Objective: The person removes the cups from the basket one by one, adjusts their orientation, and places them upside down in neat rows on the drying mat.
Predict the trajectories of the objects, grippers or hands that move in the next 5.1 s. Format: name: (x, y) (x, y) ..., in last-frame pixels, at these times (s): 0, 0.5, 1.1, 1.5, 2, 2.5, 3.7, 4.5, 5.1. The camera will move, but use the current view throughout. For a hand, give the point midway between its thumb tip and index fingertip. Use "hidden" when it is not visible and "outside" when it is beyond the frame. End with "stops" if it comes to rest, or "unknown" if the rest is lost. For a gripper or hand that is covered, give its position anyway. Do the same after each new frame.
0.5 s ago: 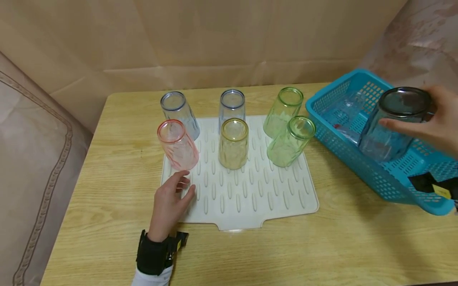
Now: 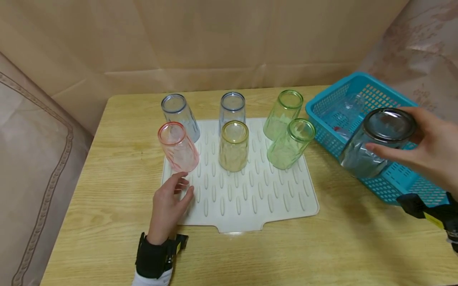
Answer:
smoky gray glass tumbler: (376, 143) (349, 158) (295, 173) (259, 175) (230, 175) (194, 183) (176, 186) stops
left hand: (191, 182) (189, 182) (180, 180) (176, 180) (159, 179) (151, 178) (149, 176) (160, 179) (161, 182)
right hand: (375, 132) (352, 150) (295, 165) (256, 169) (223, 171) (188, 182) (168, 182) (177, 178) (210, 170)

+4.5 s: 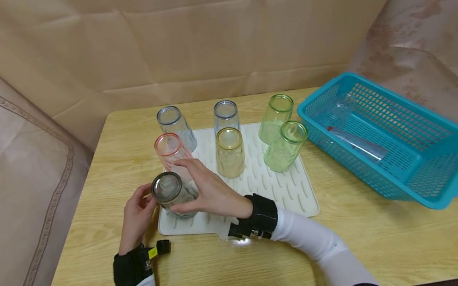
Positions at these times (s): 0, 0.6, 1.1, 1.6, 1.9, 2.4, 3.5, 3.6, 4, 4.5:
right hand: (174, 186) (205, 175) (273, 141) (346, 121) (359, 124) (373, 130) (367, 154) (367, 154) (368, 155) (378, 154)

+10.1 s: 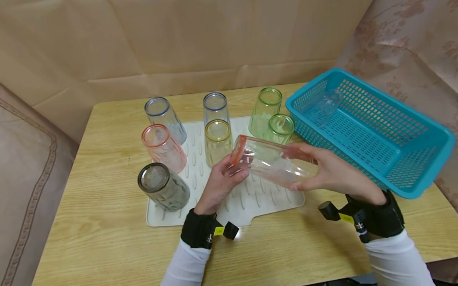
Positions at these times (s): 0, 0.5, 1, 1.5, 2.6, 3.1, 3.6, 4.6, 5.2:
pink glass tumbler: (273, 163) (263, 169) (257, 172) (255, 173) (234, 171) (225, 174) (219, 177) stops
left hand: (247, 160) (246, 157) (245, 157) (247, 159) (238, 163) (231, 168) (225, 171) stops
right hand: (286, 167) (276, 175) (269, 179) (266, 182) (271, 185) (270, 189) (270, 194) (272, 198) (274, 196)

